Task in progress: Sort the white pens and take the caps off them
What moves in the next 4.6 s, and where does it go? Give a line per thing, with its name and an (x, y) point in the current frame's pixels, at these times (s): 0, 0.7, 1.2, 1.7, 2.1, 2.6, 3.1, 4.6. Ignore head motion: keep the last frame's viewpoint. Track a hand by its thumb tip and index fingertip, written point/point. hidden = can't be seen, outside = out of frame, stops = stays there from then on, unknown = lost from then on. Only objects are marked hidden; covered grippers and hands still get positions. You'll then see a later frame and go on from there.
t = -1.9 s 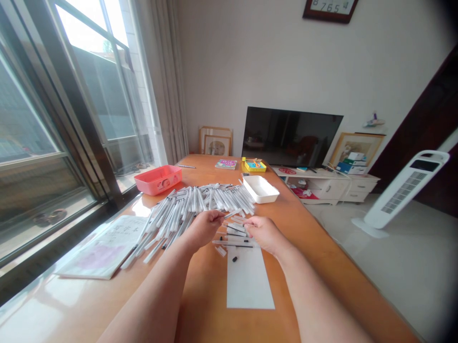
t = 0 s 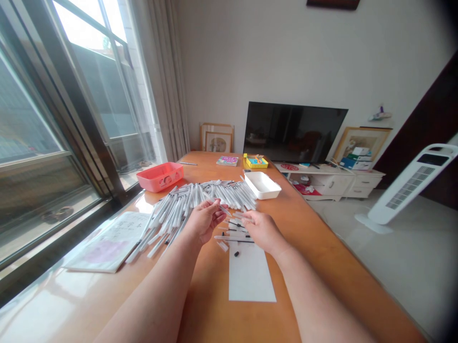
white pen: (242, 218) (252, 212) (278, 203) (261, 208) (249, 218) hidden hidden hidden
thin black pen refill: (240, 241) (240, 241) (240, 241) (240, 241) (240, 241) (243, 231) (243, 224) hidden
left hand: (222, 202)/(218, 206) (218, 206)/(214, 207) (229, 220)/(227, 218) (225, 222)/(226, 220) (216, 213)/(218, 212) (215, 206)/(214, 208) (207, 202)/(206, 203) (206, 218)/(211, 218)
right hand: (241, 223)/(240, 218) (265, 204)/(266, 207) (299, 196)/(301, 196) (273, 207)/(274, 209) (252, 218)/(257, 222) (246, 235)/(241, 219) (251, 225)/(246, 216) (252, 222)/(246, 217)

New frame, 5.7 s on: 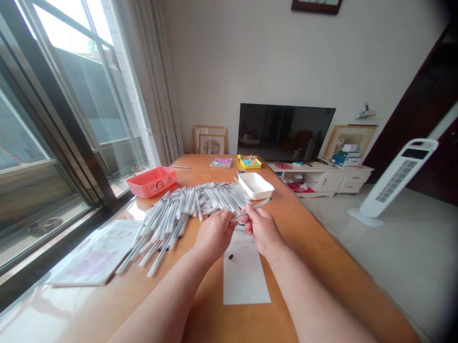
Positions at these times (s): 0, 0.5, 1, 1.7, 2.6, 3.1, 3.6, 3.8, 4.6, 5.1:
white pen: (252, 209) (253, 207) (250, 208) (249, 208) (232, 228) (224, 222) (224, 217) (225, 217) (225, 218) (230, 219)
left hand: (235, 223)/(234, 226) (237, 218)/(232, 226) (235, 213)/(235, 231) (236, 217)/(230, 233) (218, 205)/(223, 203) (215, 204)/(218, 202) (214, 202)/(215, 200) (214, 202)/(214, 200) (210, 201)/(210, 198) (208, 201)/(208, 199)
right hand: (247, 203)/(244, 212) (248, 202)/(247, 211) (247, 202)/(243, 211) (247, 202)/(244, 211) (226, 225)/(229, 238) (227, 221)/(221, 236) (227, 221)/(224, 232) (224, 222)/(226, 230) (225, 221)/(228, 228) (229, 215)/(232, 222)

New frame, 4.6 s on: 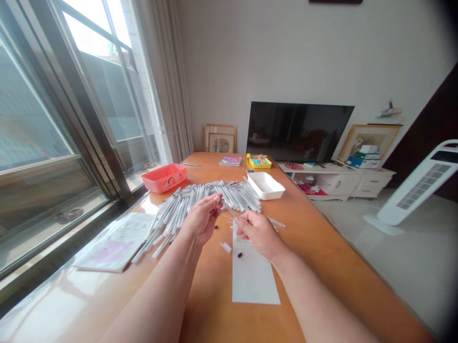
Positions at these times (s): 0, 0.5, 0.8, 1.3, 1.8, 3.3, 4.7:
white pen: (236, 215) (241, 217) (243, 218) (249, 210) (250, 211) (265, 213) hidden
left hand: (221, 198)/(221, 195) (219, 198)/(218, 196) (219, 197)/(218, 195) (226, 205)/(222, 218) (231, 206)/(227, 220) (230, 231)/(230, 228) (212, 214)/(214, 213)
right hand: (236, 218)/(239, 226) (240, 213)/(242, 221) (246, 208)/(244, 224) (258, 206)/(259, 209) (258, 206)/(260, 208) (277, 205)/(281, 208) (244, 232)/(242, 235)

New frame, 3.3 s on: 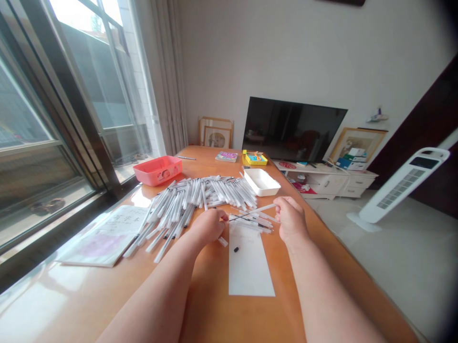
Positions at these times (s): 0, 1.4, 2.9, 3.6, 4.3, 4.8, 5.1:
white pen: hidden hidden (238, 196) (258, 202) stops
left hand: (227, 226)/(227, 223) (208, 208)/(210, 208) (228, 211)/(224, 215) (242, 213)/(241, 220) (245, 207)/(244, 219) (247, 213)/(244, 221) (249, 211)/(244, 222)
right hand: (275, 201)/(279, 204) (241, 227)/(238, 230) unknown

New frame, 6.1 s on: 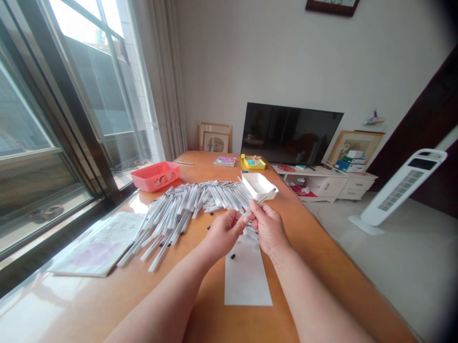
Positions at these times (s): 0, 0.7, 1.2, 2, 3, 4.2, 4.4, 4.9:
white pen: (256, 205) (255, 206) (254, 207) (257, 206) (251, 207) (224, 216) stops
left hand: (248, 218)/(241, 228) (243, 215)/(243, 233) (243, 215)/(240, 232) (242, 219)/(242, 225) (244, 218)/(243, 230) (220, 199)/(217, 202) (224, 202)/(225, 199) (226, 201)/(222, 212)
right hand: (254, 201)/(252, 212) (254, 202)/(249, 214) (254, 201)/(247, 210) (252, 203)/(249, 211) (251, 203)/(247, 211) (230, 222)/(226, 231) (233, 221)/(229, 230) (229, 222)/(231, 230)

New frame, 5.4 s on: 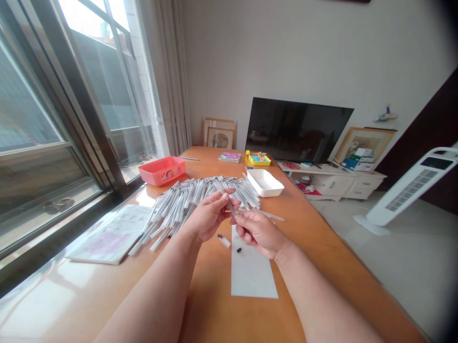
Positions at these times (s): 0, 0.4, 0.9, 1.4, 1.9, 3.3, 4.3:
white pen: (233, 210) (234, 212) (232, 210) (238, 220) (248, 215) (249, 203) (253, 203)
left hand: (230, 195)/(235, 192) (232, 194)/(226, 205) (225, 192)/(230, 194) (206, 182)/(206, 189) (218, 190)/(217, 194) (232, 194)/(232, 201) (238, 201)/(234, 208)
right hand: (238, 216)/(235, 225) (234, 217)/(238, 226) (237, 214)/(234, 224) (233, 220)/(235, 231) (254, 221)/(252, 224) (261, 203)/(263, 205) (270, 195)/(270, 202)

